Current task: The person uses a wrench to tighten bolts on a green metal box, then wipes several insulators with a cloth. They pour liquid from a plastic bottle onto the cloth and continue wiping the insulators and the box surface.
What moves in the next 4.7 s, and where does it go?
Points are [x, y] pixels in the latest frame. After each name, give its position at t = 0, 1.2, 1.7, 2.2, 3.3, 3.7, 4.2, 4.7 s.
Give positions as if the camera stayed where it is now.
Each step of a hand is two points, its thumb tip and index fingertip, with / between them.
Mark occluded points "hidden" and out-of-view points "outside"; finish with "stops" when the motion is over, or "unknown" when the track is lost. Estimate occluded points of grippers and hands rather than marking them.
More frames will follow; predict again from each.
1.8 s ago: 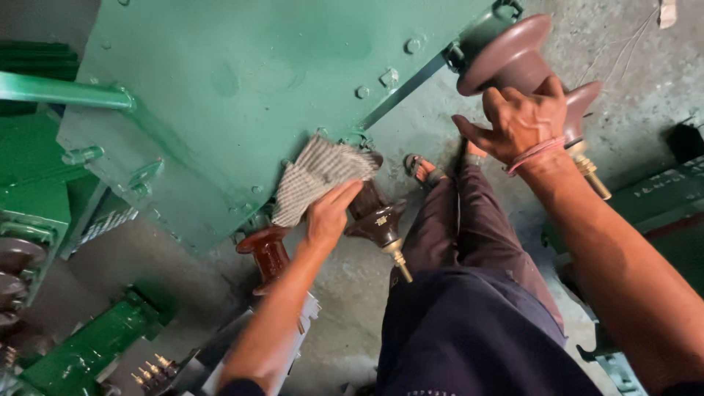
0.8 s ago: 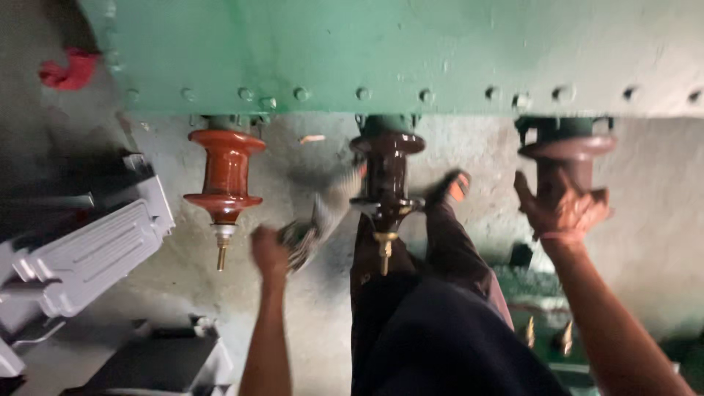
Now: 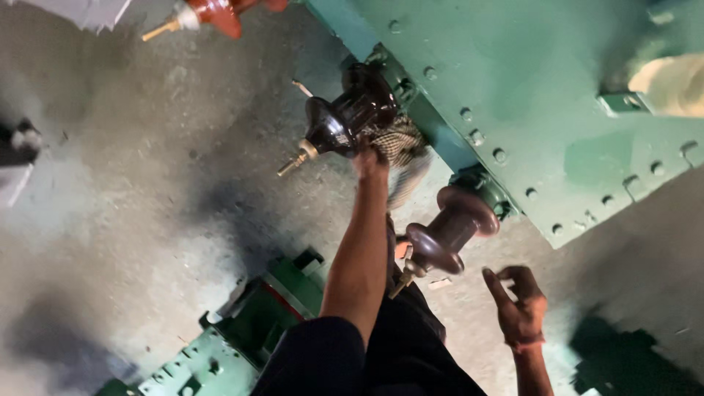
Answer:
checkered cloth: [403, 152] [462, 301] [462, 293] outside [632, 275] [616, 262] [581, 275] [420, 267]
left hand: [366, 120]/[369, 114] [456, 264]/[450, 260] [504, 305]/[512, 297] [571, 386]/[589, 381] [652, 304]/[619, 275] [602, 291]/[591, 269] [563, 298]/[534, 300] [458, 218]/[429, 218]
right hand: [484, 272]/[497, 275] [560, 284]/[562, 255] [563, 260]/[561, 255] outside/[633, 300] [649, 214]/[632, 207] [640, 226]/[622, 218] [593, 230]/[580, 215] [511, 163]/[510, 141]

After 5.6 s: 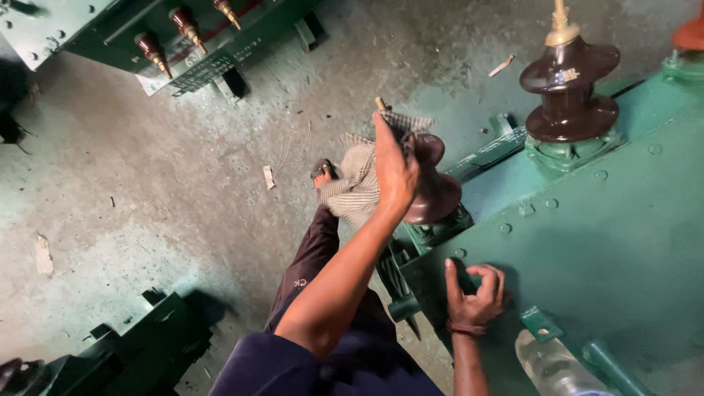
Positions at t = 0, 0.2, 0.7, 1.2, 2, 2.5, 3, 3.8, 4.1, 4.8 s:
checkered cloth: [357, 176] [368, 140] [402, 132] [344, 147] [336, 132] [371, 169] [363, 142] [375, 152] [377, 171] [423, 126]
left hand: [402, 127]/[374, 105] [409, 107]/[397, 104] [421, 166]/[420, 124] [401, 162]/[418, 130] [397, 142]/[402, 129] [404, 199]/[409, 149] [433, 162]/[425, 143] [437, 169]/[432, 160] [382, 207]/[394, 172] [431, 164]/[458, 165]
right hand: [450, 262]/[472, 273] [450, 266]/[473, 277] [455, 277]/[479, 285] [451, 275]/[474, 285] [449, 269]/[472, 278] [445, 265]/[468, 273] [435, 267]/[456, 277] [432, 266]/[458, 275] [437, 269]/[463, 277] [453, 315]/[482, 326]

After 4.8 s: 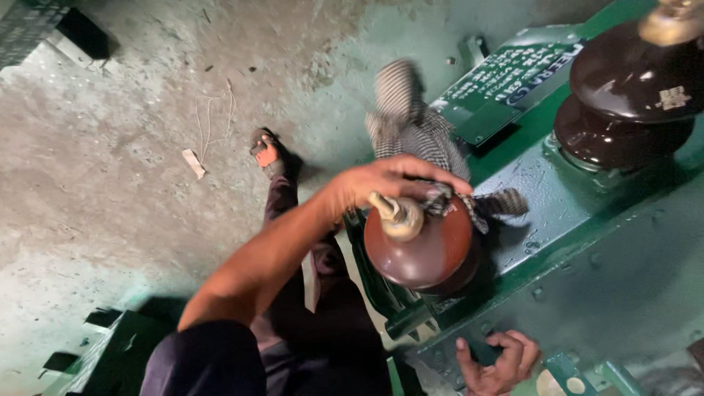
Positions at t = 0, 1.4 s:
checkered cloth: [416, 132] [338, 177]
left hand: [437, 198]/[471, 189] [392, 220]/[425, 186]

